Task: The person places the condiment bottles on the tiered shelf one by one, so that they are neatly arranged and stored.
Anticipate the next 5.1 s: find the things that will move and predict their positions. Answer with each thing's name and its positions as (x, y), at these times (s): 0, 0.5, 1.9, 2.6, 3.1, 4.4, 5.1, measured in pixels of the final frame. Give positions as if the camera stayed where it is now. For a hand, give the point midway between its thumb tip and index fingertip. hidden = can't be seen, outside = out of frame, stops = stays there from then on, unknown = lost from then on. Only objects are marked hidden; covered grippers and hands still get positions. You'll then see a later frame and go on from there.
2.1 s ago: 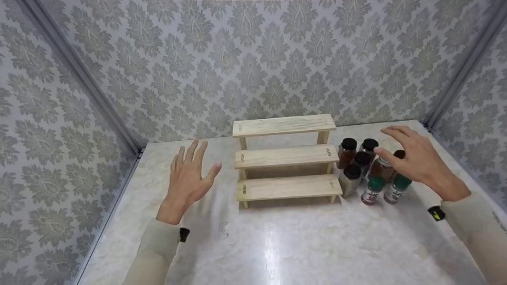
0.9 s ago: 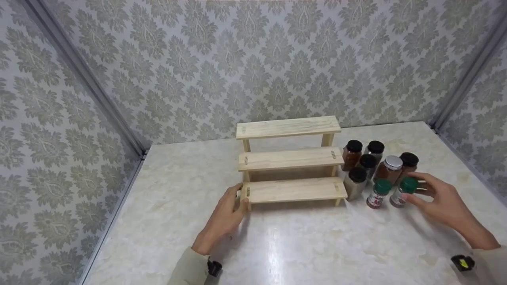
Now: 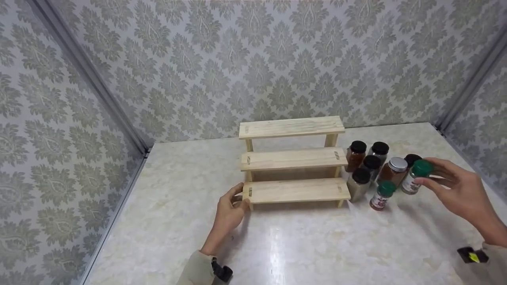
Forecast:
green-capped shaker with grey-brown spice: (416, 177) (401, 152) (285, 105) (255, 113) stops
right hand: (413, 167) (399, 142) (278, 96) (246, 103) (248, 104) (325, 119) (373, 163)

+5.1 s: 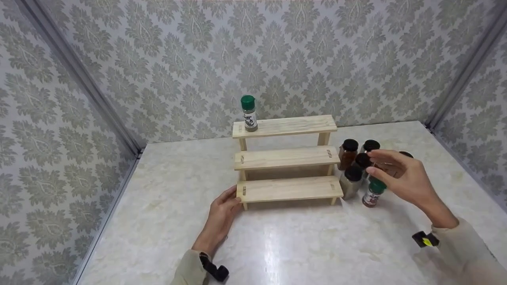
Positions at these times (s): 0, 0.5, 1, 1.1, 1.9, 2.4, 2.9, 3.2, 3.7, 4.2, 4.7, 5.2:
green-capped shaker with red spice: (373, 192) (373, 192) (373, 191) (373, 191) (378, 176) (369, 155) (347, 136) (333, 126) (305, 113) (280, 108) (270, 111) (269, 112)
right hand: (365, 161) (371, 177) (370, 182) (371, 182) (377, 167) (370, 147) (346, 126) (330, 116) (298, 103) (274, 97) (262, 99) (261, 101)

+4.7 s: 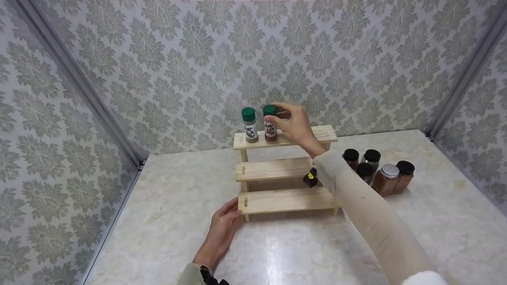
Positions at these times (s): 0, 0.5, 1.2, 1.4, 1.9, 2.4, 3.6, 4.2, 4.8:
right hand: (262, 111) (261, 112) (278, 109) (291, 112) (325, 118) (361, 128) (399, 165) (397, 168) (399, 164)

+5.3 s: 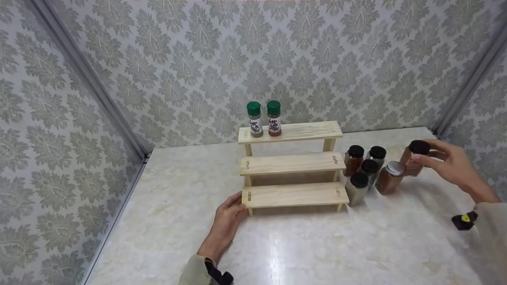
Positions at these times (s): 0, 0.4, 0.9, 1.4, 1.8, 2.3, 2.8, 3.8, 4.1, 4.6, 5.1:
square spice jar with black lid: (414, 158) (417, 150) (399, 140) (369, 128) (348, 121) (326, 116) (310, 115) (306, 115) stops
right hand: (409, 149) (413, 140) (395, 130) (364, 117) (343, 110) (319, 106) (302, 103) (299, 103) (303, 101) (328, 105) (362, 122)

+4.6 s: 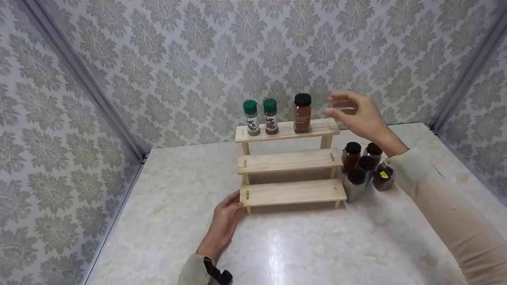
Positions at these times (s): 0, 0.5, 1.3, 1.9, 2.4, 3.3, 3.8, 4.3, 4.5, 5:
square spice jar with silver lid: (384, 177) (384, 177) (384, 177) (388, 174) (386, 174) (391, 166) (395, 153) (387, 137) (381, 130) (363, 118)
right hand: (324, 102) (359, 119) (380, 151) (384, 162) (383, 164) (388, 155) (392, 141) (386, 123) (379, 114) (359, 104)

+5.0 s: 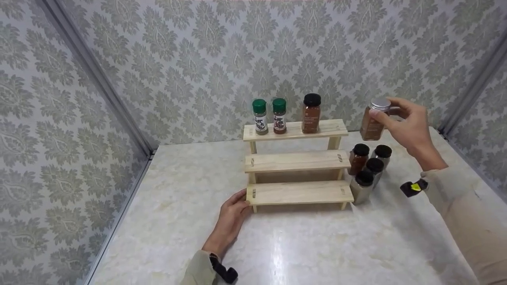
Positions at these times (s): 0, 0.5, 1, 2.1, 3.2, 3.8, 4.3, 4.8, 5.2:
square spice jar with silver lid: (375, 120) (356, 114) (339, 112) (330, 113) stops
right hand: (370, 105) (351, 100) (333, 99) (323, 99) (353, 125) (356, 167) (357, 176) stops

